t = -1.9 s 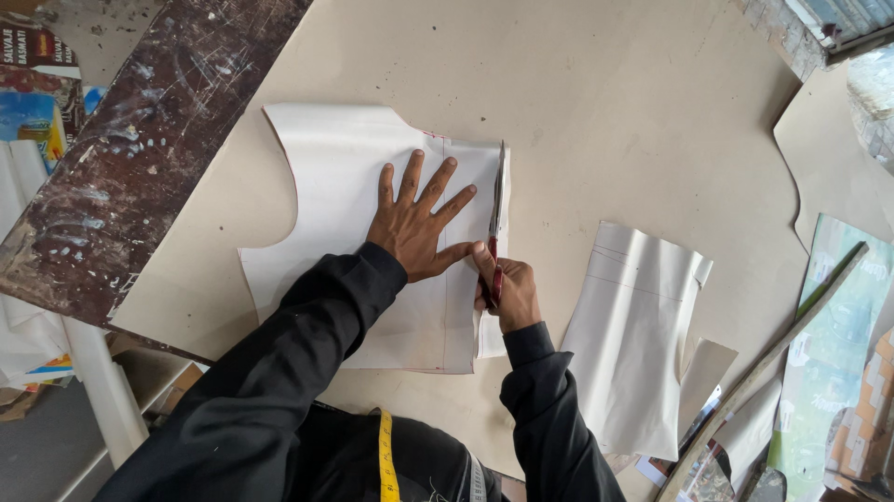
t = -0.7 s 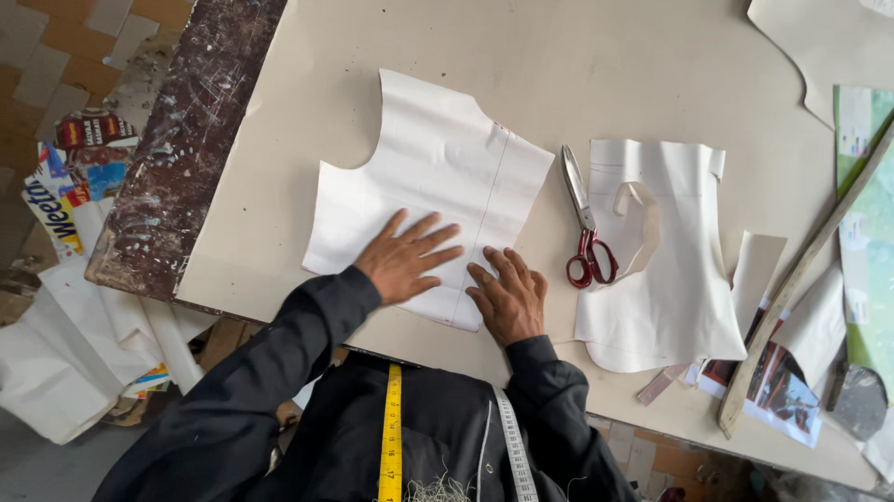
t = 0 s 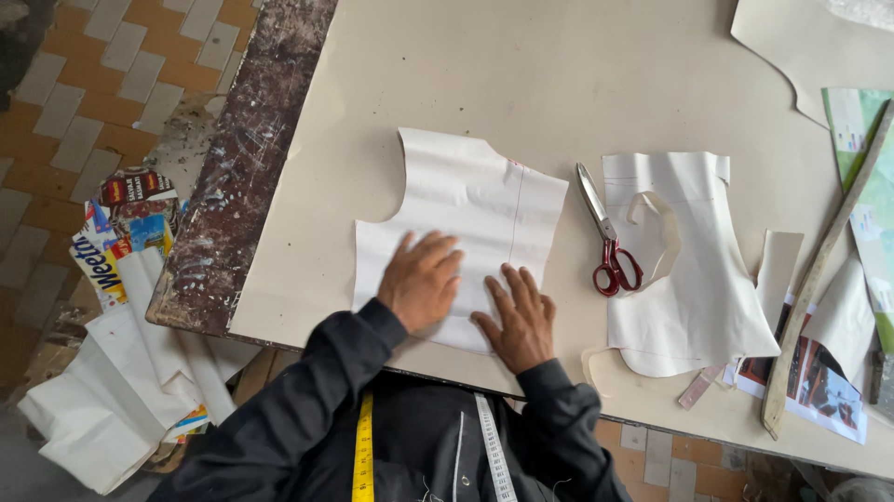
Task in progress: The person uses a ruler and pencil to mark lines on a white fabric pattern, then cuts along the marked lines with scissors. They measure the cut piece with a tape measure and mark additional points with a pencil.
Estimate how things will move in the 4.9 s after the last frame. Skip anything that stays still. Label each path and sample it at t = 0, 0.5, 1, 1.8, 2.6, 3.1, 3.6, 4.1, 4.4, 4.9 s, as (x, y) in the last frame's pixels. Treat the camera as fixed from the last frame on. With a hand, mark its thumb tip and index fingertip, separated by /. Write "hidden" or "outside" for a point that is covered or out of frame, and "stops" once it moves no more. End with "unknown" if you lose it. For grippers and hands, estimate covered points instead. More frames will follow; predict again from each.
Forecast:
white bodice pattern piece: (454, 237) (452, 260) (440, 255) (427, 237) (433, 260) (425, 323) stops
printed jacket photo sheet: (803, 383) (803, 383) (803, 383) (803, 383) (786, 392) (688, 347) (568, 292) (419, 225) stops
left hand: (448, 276)/(445, 251) (422, 141)/(397, 125) (436, 159)/(431, 135) (438, 164)/(439, 149) (445, 312)/(432, 270) (446, 310)/(433, 268) (442, 316)/(428, 272) (331, 253)/(363, 240) (349, 262)/(340, 237) (348, 259)/(344, 245)
right hand: (476, 321)/(491, 281) (454, 319)/(470, 296) (445, 314)/(461, 277) (471, 313)/(487, 271) (803, 429)/(790, 399) unknown

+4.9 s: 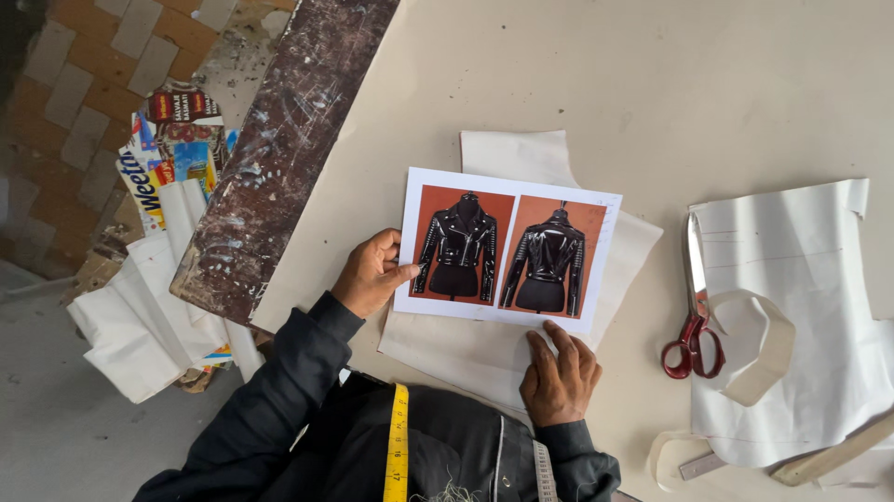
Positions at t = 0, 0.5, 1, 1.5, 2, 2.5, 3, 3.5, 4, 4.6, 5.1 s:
printed jacket photo sheet: (506, 251) (509, 250) (507, 249) (508, 250) (507, 251) (510, 250) (429, 130) (461, 135) stops
yellow and white tape measure: (397, 443) (397, 443) (397, 443) (397, 443) (397, 443) (397, 443) (397, 443) outside (512, 473) (574, 478) (520, 371)
left hand: (417, 268)/(415, 249) (418, 267)/(418, 248) (419, 266)/(418, 248) (419, 266)/(419, 247) (420, 268)/(418, 250) (419, 265)/(419, 246) (362, 174)/(345, 152) (424, 470)/(402, 459) outside/(499, 485) (555, 461)/(571, 451) (420, 321)/(426, 312)
right hand: (543, 362)/(533, 333) (545, 363)/(534, 332) (544, 363)/(534, 334) (546, 364)/(534, 334) (546, 365)/(534, 335) (547, 363)/(534, 333) (552, 377)/(541, 344) (545, 408)/(534, 392) (556, 492)/(518, 482) (575, 496)/outside (624, 422)/(618, 411)

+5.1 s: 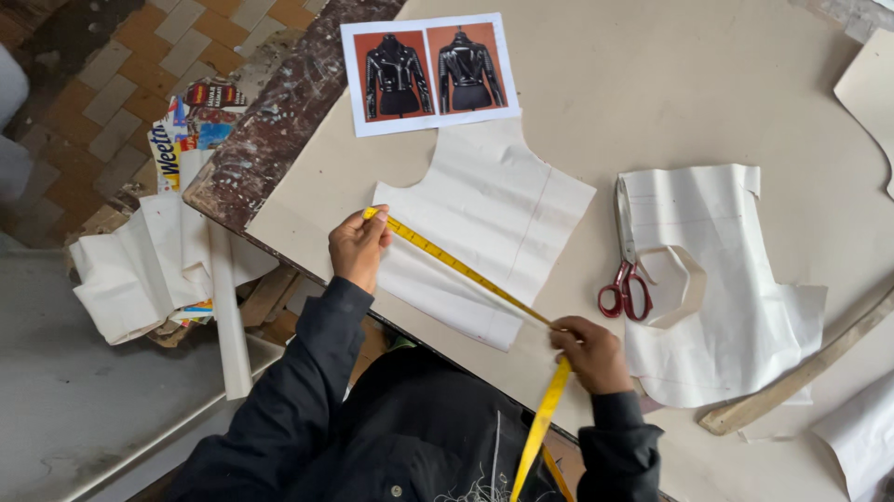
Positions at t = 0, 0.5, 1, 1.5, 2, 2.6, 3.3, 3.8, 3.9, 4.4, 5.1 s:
yellow and white tape measure: (468, 272) (491, 237) (489, 232) (495, 229) (499, 220) (500, 216) (510, 219) (502, 233) (505, 236) stops
left hand: (387, 214)/(393, 210) (409, 211)/(403, 184) (419, 245)/(423, 209) (416, 248)/(426, 210) (422, 247)/(429, 212) (434, 248)/(437, 214) (401, 199)/(411, 193) (402, 214)/(412, 193) (407, 234)/(415, 202) (420, 253)/(412, 213) (420, 253)/(409, 212)
right hand: (557, 336)/(554, 331) (598, 299)/(602, 301) (587, 305)/(596, 315) (589, 300)/(598, 308) (594, 292)/(603, 300) (592, 287)/(604, 294) (627, 313)/(622, 316) (610, 320)/(609, 318) (608, 320)/(608, 321) (611, 319)/(612, 325) (610, 312)/(610, 317)

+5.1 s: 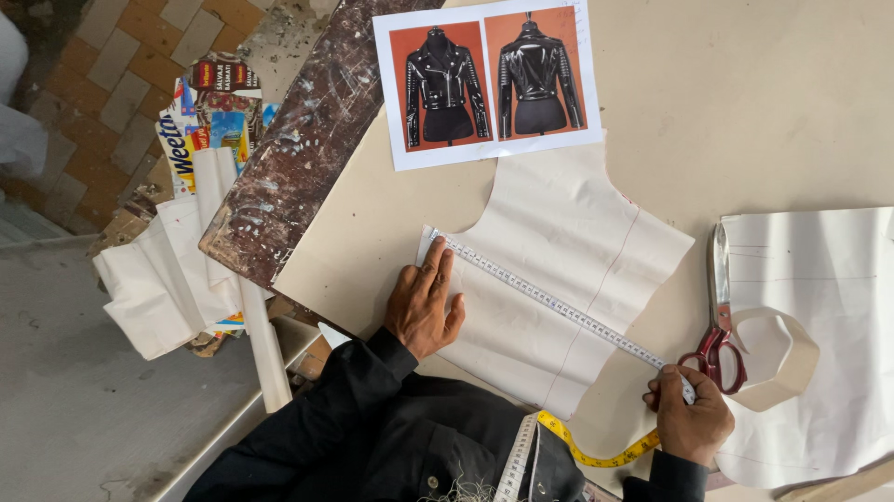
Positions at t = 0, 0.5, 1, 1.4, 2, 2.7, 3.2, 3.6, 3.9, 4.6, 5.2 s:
yellow and white tape measure: (559, 307) (544, 293) (535, 290) (545, 292) (503, 280) (458, 253) stops
left hand: (457, 298)/(444, 251) (469, 299)/(481, 256) (481, 312)/(493, 266) (483, 310)/(494, 261) (556, 358)/(552, 322) (409, 221)/(390, 215) (409, 218)/(387, 211) stops
right hand: (671, 368)/(669, 371) (668, 353)/(676, 363) (664, 350)/(676, 361) (669, 353)/(682, 358) (580, 349)/(585, 350) (505, 278)/(522, 289) (505, 276)/(524, 290) (503, 275)/(525, 289) (504, 275)/(524, 288) (503, 276)/(526, 283) (506, 291)/(520, 280)

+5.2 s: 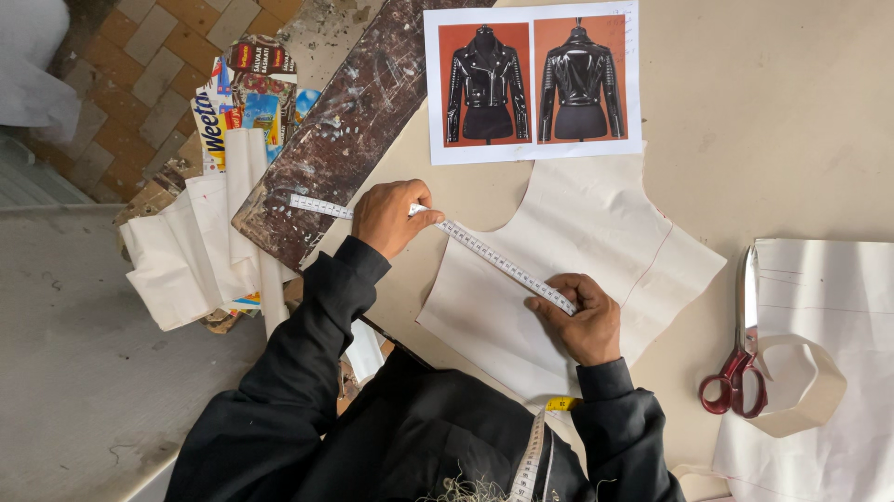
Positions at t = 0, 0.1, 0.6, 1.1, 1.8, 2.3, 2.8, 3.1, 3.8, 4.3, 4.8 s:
yellow and white tape measure: (489, 255) (486, 252) (489, 252) (481, 246) (477, 243) (474, 236) (494, 229) (488, 246) (535, 273) (533, 275) (517, 269)
left hand: (443, 216)/(421, 208) (443, 216)/(421, 208) (442, 216)/(422, 208) (433, 208)/(414, 201) (426, 205)/(409, 199) (427, 201)/(423, 188) (452, 234)/(451, 228) (449, 262)/(468, 236) (452, 255)/(473, 237) (451, 256)/(474, 240) (456, 259)/(467, 246)
right hand: (534, 299)/(548, 289) (539, 291)/(545, 289) (544, 286)/(550, 289) (535, 280)/(552, 295) (530, 280)/(553, 295) (534, 277)/(558, 294) (549, 257)/(570, 272) (537, 287)/(565, 290) (629, 324)/(633, 347) (627, 327)/(650, 338) (568, 322)/(576, 303)

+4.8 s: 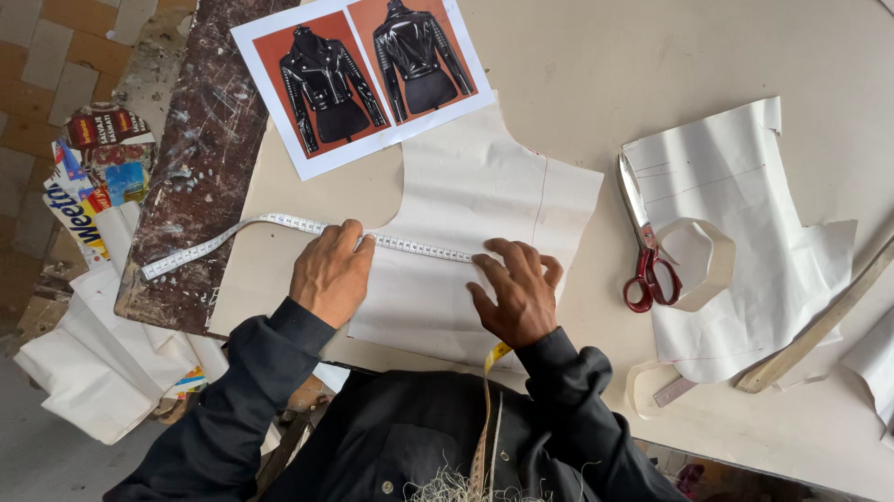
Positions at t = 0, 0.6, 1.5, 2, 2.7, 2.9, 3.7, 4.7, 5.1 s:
right hand: (482, 282)/(483, 262) (464, 269)/(466, 259) (466, 254)/(485, 260) (473, 254)/(493, 262) (479, 258)/(482, 255) (481, 261)/(471, 254) (481, 264)/(467, 258) (486, 279)/(467, 264) (483, 289)/(468, 260)

